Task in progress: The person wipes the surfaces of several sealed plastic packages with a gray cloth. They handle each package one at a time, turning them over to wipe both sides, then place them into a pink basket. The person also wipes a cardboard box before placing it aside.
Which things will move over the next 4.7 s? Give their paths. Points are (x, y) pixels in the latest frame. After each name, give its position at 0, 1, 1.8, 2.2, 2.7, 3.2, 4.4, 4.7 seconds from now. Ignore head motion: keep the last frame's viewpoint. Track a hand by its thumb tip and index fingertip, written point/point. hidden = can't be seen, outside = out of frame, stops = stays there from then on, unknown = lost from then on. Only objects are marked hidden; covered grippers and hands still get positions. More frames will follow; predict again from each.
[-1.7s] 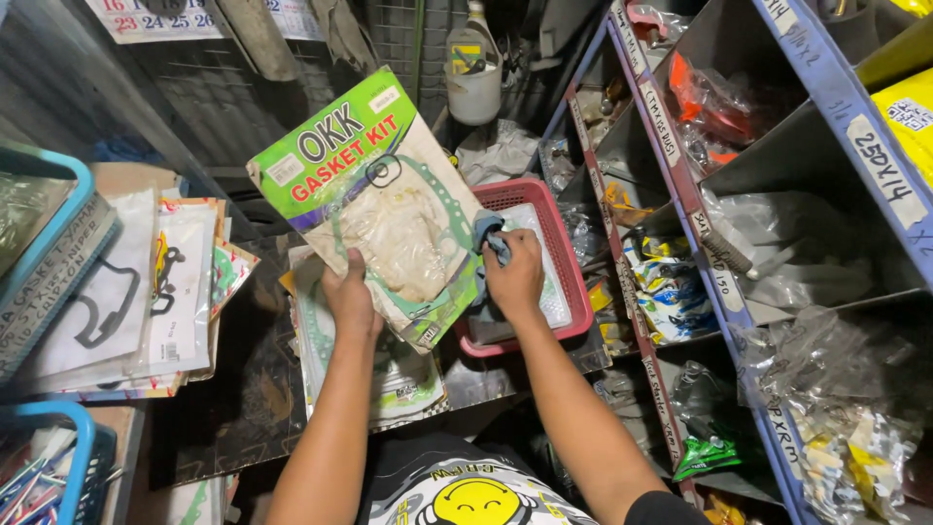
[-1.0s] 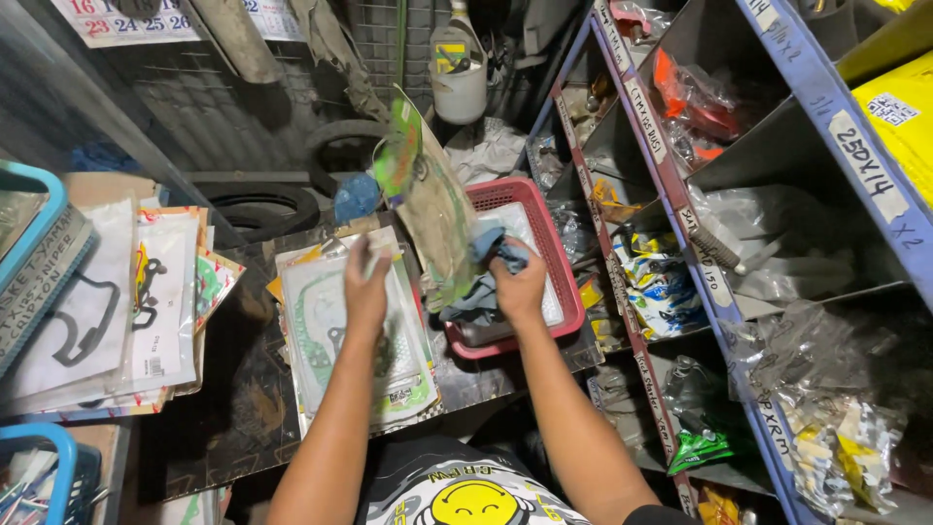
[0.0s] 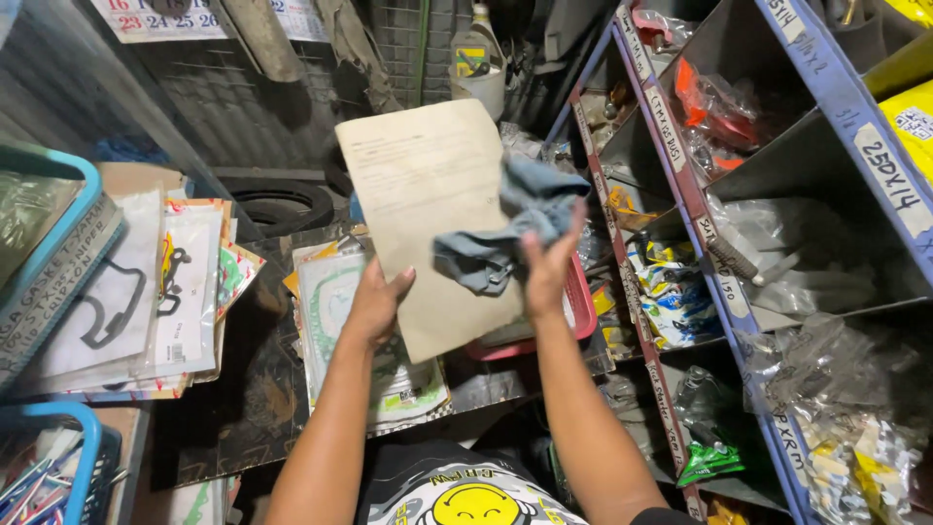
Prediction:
green OKK gasket kit package: (434, 223) (447, 260) (467, 284) (453, 289) (424, 301) (401, 320) (396, 280) (395, 252)
blue-gray cloth: (510, 230) (525, 237) (464, 242) (450, 238) (439, 231) (444, 241) (391, 303) (392, 308)
left hand: (413, 268)/(403, 246) (407, 299)/(408, 271) (426, 271)/(424, 239) (409, 280)/(407, 243) (381, 283)/(375, 250) (369, 292)/(368, 265) (317, 264)/(348, 267) (315, 246)/(341, 248)
right hand: (524, 230)/(577, 203) (512, 230)/(529, 210) (410, 264)/(417, 215) (399, 266)/(391, 227) (399, 260)/(417, 207) (423, 263)/(429, 213) (376, 325)/(367, 295) (360, 339)/(353, 314)

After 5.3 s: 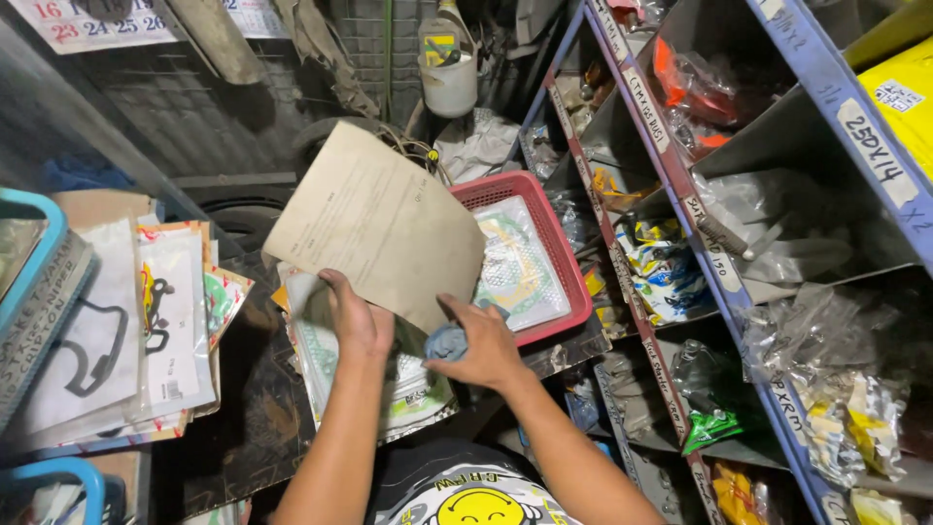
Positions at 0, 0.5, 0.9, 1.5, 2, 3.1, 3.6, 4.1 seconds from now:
green OKK gasket kit package: (379, 226) (445, 237) (504, 240) (504, 243) (495, 253) stops
blue-gray cloth: (452, 340) (535, 311) (589, 330) (598, 315) (583, 316) (432, 340) (397, 363) (402, 353)
white Apple-brand gasket package: (332, 347) (332, 347) (332, 347) (332, 347) (332, 347) (327, 345) (276, 357) (278, 337)
left hand: (320, 266)/(337, 246) (434, 264)/(399, 235) (468, 285)/(454, 268) (488, 272)/(462, 256) (488, 285)/(459, 272) (337, 336)/(335, 326) (295, 352)/(289, 337) (300, 338)/(289, 334)
right hand: (429, 368)/(442, 298) (532, 284)/(528, 286) (576, 289)/(576, 298) (576, 275)/(576, 276) (566, 275)/(572, 271) (404, 309)/(410, 291) (377, 322)/(390, 304) (387, 304)/(400, 291)

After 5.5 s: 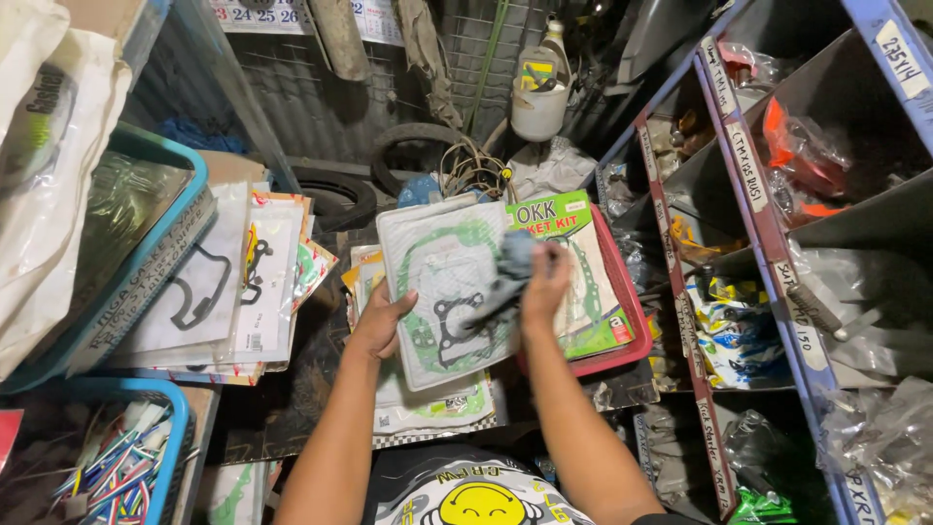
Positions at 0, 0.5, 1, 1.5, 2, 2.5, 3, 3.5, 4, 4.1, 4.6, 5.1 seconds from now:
blue-gray cloth: (506, 277) (495, 250) (475, 251) (496, 240) (523, 232) (533, 248) (551, 263) (555, 272) (486, 306) (528, 283) (472, 272) (470, 287)
white Apple-brand gasket package: (452, 292) (482, 290) (482, 272) (461, 258) (458, 247) (455, 228) (453, 228) (444, 200) (432, 188) (432, 185) (466, 189) (454, 178)
left hand: (420, 295)/(413, 273) (450, 294)/(451, 271) (442, 268)/(447, 258) (418, 246)/(435, 234) (410, 243)/(431, 231) (405, 228)/(428, 212) (402, 228)/(419, 213) (457, 241)/(394, 225) (434, 240)/(420, 232) (436, 240)/(423, 238) (416, 247)/(449, 245) (420, 253)/(455, 244)
right hand: (535, 246)/(540, 246) (467, 253)/(494, 218) (444, 276)/(448, 235) (476, 256)/(476, 225) (509, 248)/(536, 221) (509, 264)/(529, 242) (531, 260)/(552, 252) (525, 269)/(552, 251) (474, 323)/(474, 299) (524, 305)/(520, 288) (454, 296)/(476, 252) (478, 311)/(475, 290)

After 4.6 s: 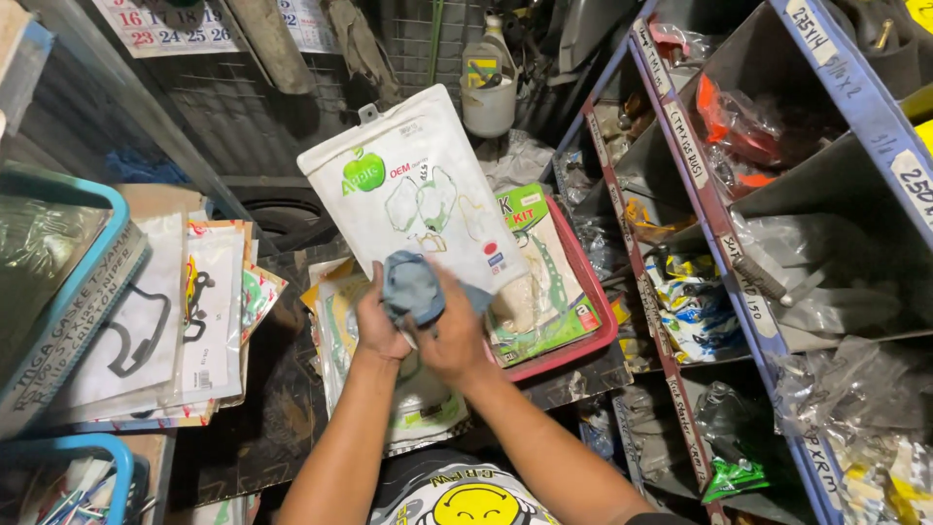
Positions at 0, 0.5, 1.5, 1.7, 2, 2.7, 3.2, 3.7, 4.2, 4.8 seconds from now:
blue-gray cloth: (420, 289) (421, 303) (472, 270) (437, 302) (492, 259) (492, 254) (507, 240) (478, 256) (442, 280) (475, 272)
white Apple-brand gasket package: (413, 201) (402, 190) (390, 190) (401, 188) (413, 190) (455, 227) (473, 246) (480, 249) (502, 257) (483, 287)
left hand: (367, 266)/(402, 259) (375, 270)/(411, 256) (359, 249)/(392, 225) (359, 253)/(391, 231) (376, 249)/(410, 230) (418, 269)/(436, 257) (460, 322)/(458, 286) (463, 306)/(457, 280) (458, 312)/(447, 265) (455, 315)/(439, 256)
right hand: (404, 315)/(421, 268) (429, 327)/(428, 305) (482, 295)/(487, 285) (458, 320)/(459, 311) (492, 282)/(495, 284) (478, 280)/(504, 253) (488, 258)/(515, 237) (475, 266)/(474, 237) (432, 294)/(441, 270) (471, 250)/(474, 239)

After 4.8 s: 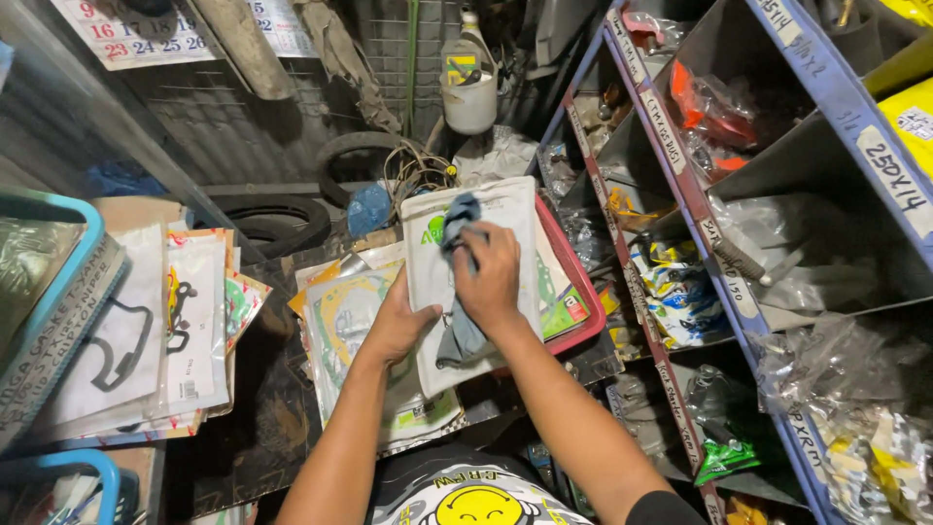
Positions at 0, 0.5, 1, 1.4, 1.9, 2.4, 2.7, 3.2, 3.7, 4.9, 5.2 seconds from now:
blue-gray cloth: (461, 270) (425, 270) (452, 272) (438, 266) (428, 270) (429, 277) (505, 271) (510, 299) (445, 269) (478, 261) (470, 274)
white Apple-brand gasket package: (471, 284) (469, 270) (467, 279) (466, 277) (466, 257) (460, 264) (437, 258) (472, 322) (493, 293) (497, 296) (502, 296)
left hand: (443, 314)/(426, 256) (443, 307)/(434, 261) (427, 293)/(421, 261) (403, 265)/(431, 255) (406, 264)/(417, 248) (400, 270)/(410, 257) (382, 262)/(397, 256) (422, 287)/(422, 263) (429, 292)/(429, 257) (435, 280)/(435, 247) (440, 284)/(435, 246)
right hand: (455, 248)/(458, 237) (432, 296)/(408, 276) (447, 257)/(450, 234) (435, 260)/(434, 235) (420, 286)/(416, 256) (426, 297)/(424, 273) (504, 245)/(540, 226) (501, 279)/(492, 263) (433, 293)/(418, 272) (464, 271)/(453, 256) (451, 287)/(439, 272)

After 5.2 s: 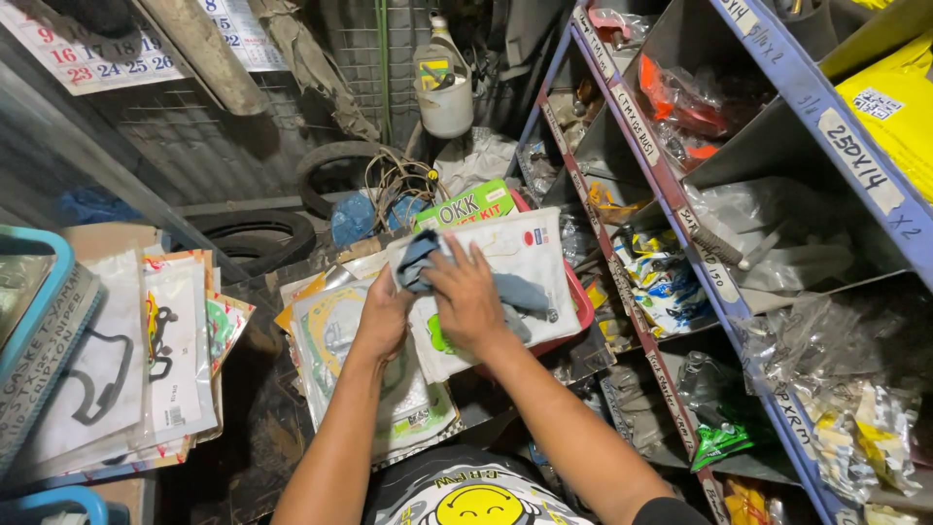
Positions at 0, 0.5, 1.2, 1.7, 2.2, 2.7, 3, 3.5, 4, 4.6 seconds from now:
blue-gray cloth: (452, 273) (454, 268) (487, 264) (492, 273) (527, 279) (531, 283) (531, 284) (489, 273) (506, 295) (505, 296)
white Apple-brand gasket package: (485, 292) (471, 322) (429, 316) (427, 306) (429, 301) (447, 313) (451, 320) (441, 364) (442, 364) (433, 357)
left hand: (422, 284)/(415, 247) (423, 281)/(434, 270) (377, 276)/(387, 283) (360, 269)/(371, 275) (341, 273)/(346, 265) (357, 279)/(318, 261) (397, 264)/(379, 258) (448, 272)/(449, 270) (443, 278)/(449, 276) (428, 275)/(433, 273)
right hand: (434, 287)/(421, 273) (430, 270)/(436, 247) (481, 264)/(483, 245) (483, 252)/(485, 237) (530, 235)/(529, 225) (527, 245)/(523, 230) (527, 247)/(522, 233) (461, 264)/(480, 245) (482, 257)/(481, 257) (481, 261)/(479, 249)

